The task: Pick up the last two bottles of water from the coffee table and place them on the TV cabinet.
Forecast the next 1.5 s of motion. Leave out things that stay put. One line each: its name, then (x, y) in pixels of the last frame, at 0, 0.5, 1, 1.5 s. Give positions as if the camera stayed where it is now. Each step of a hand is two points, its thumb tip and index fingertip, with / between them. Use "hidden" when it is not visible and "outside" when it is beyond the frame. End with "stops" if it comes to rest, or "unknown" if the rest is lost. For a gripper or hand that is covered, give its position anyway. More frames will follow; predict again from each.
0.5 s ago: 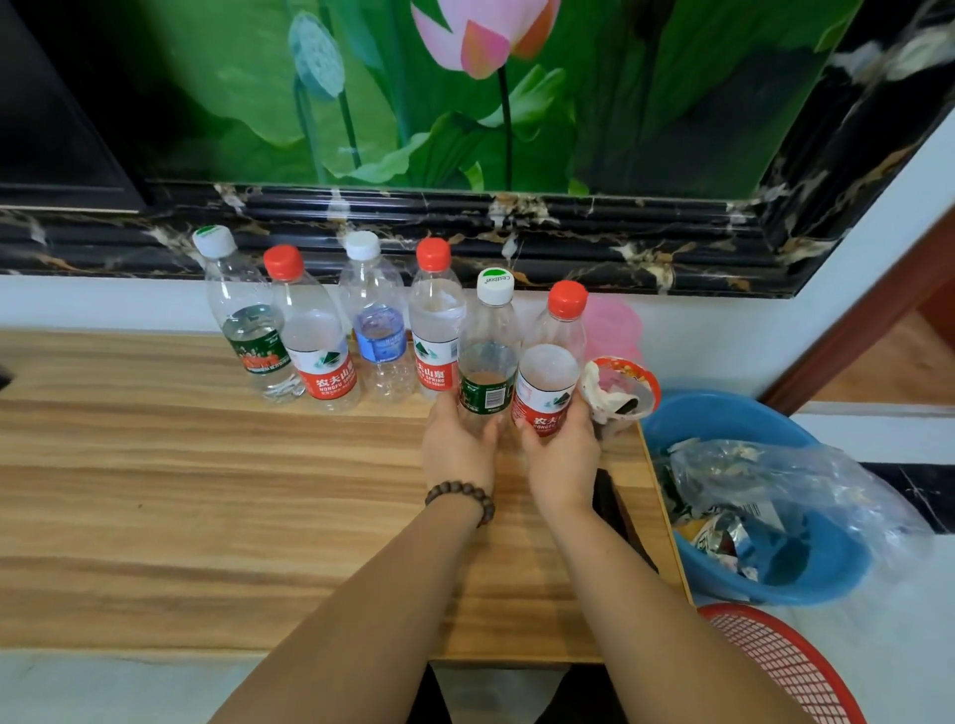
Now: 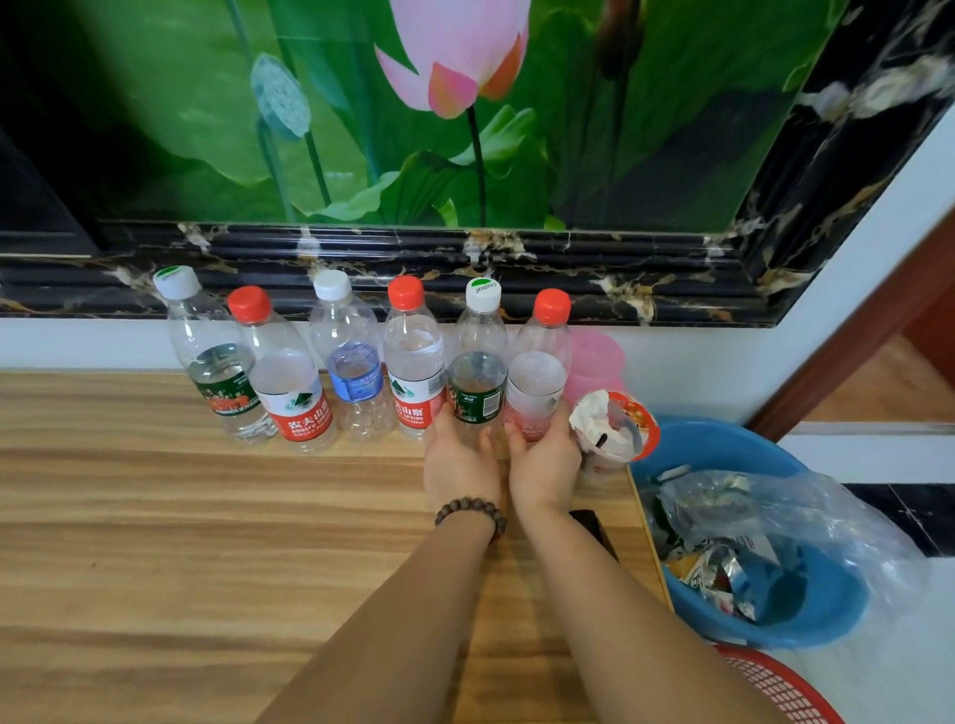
water bottle with red label and red cap: (537, 372) (530, 356) stops
left hand: (483, 426)/(450, 397) (485, 428)/(448, 389) (469, 458)/(440, 409) (369, 404)/(329, 322)
right hand: (510, 422)/(554, 397) (505, 429)/(547, 393) (499, 450)/(516, 416) (544, 387)/(570, 324)

